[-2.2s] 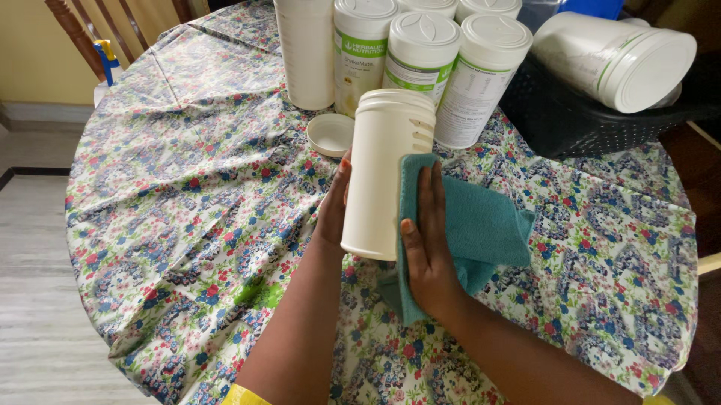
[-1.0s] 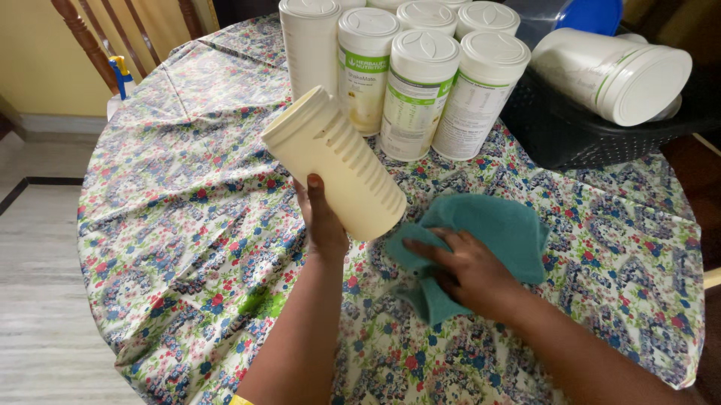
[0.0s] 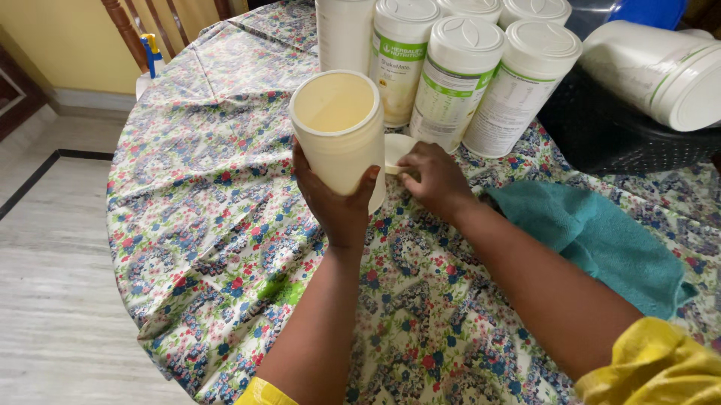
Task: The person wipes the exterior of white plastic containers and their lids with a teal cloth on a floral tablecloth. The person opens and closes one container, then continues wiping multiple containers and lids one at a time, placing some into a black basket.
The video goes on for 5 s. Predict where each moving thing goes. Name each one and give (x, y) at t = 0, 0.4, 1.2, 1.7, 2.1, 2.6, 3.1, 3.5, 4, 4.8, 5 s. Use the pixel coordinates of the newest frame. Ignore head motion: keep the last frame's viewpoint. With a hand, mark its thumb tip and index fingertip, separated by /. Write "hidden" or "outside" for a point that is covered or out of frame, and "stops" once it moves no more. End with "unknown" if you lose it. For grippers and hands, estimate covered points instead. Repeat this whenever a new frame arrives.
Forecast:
plain white plastic container: (340, 141) (446, 172) (478, 234) (477, 237) (473, 242) (476, 253) (462, 211) (442, 218) (457, 203) (440, 208) (442, 215)
round white plastic lid: (398, 152) (564, 132) (504, 190) (521, 207) (506, 205) (508, 222) (568, 192) (523, 214) (551, 198) (554, 211) (540, 219)
left hand: (380, 167)/(298, 141) (465, 224)/(390, 156) (496, 269)/(440, 187) (496, 270)/(441, 186) (499, 275)/(451, 190) (496, 281)/(448, 186) (376, 222)/(394, 194) (368, 198)/(394, 209) (412, 224)/(374, 163) (374, 203)/(370, 176) (382, 206)/(375, 176)
right hand: (403, 177)/(403, 166) (619, 137)/(605, 111) (539, 151)/(522, 141) (494, 241)/(482, 173) (459, 232)/(490, 164) (484, 257)/(467, 179) (553, 216)/(570, 137) (519, 246)/(526, 176) (548, 203)/(535, 161) (533, 234)/(543, 169) (521, 237)/(528, 177)

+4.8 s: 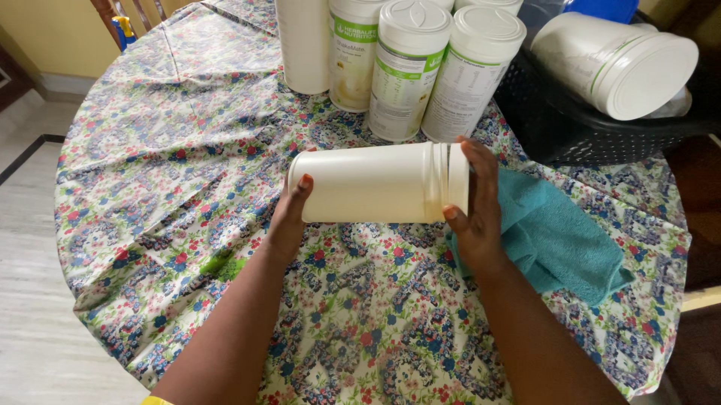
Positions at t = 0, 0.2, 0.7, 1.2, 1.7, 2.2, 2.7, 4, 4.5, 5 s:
plain white plastic container: (370, 183) (372, 191) (392, 186) (404, 191) (387, 193) (393, 188) (401, 191) (396, 192) (383, 176) (391, 198)
round white plastic lid: (457, 180) (447, 189) (469, 178) (473, 178) (457, 181) (470, 176) (474, 176) (470, 184) (464, 191) hidden
left hand: (306, 178)/(313, 155) (313, 181)/(318, 155) (348, 220)/(313, 149) (373, 239)/(338, 160) (335, 190)/(320, 149) (318, 199)/(310, 142) (364, 233)/(326, 150) (350, 200)/(331, 155) (330, 192)/(314, 142) (407, 223)/(360, 144)
right hand: (446, 206)/(464, 145) (436, 210)/(451, 152) (468, 182)/(467, 142) (483, 162)/(461, 143) (456, 190)/(461, 146) (469, 185)/(468, 141) (483, 170)/(461, 145) (472, 190)/(470, 148) (469, 187)/(455, 158) (486, 188)/(490, 177)

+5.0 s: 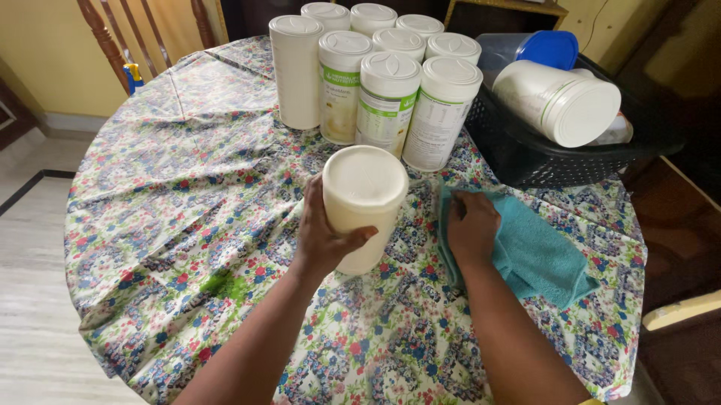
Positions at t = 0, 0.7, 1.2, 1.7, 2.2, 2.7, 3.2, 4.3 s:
plain white plastic container: (364, 210) (341, 212) (344, 208) (325, 202) (345, 206) (320, 180) (348, 207) (353, 210)
teal cloth: (524, 245) (387, 262) (378, 270) (361, 265) (370, 275) (352, 261) (374, 278) (543, 214)
left hand: (379, 231)/(337, 167) (366, 224)/(319, 164) (364, 225)/(327, 163) (360, 214)/(326, 162) (364, 221)/(326, 164) (310, 180)/(335, 167) (367, 223)/(324, 166) (373, 226)/(323, 167)
right hand: (453, 204)/(456, 194) (319, 224)/(297, 189) (370, 200)/(365, 158) (332, 187)/(320, 150) (374, 215)/(356, 174) (318, 177)/(315, 137) (384, 203)/(364, 177) (647, 138)/(615, 124)

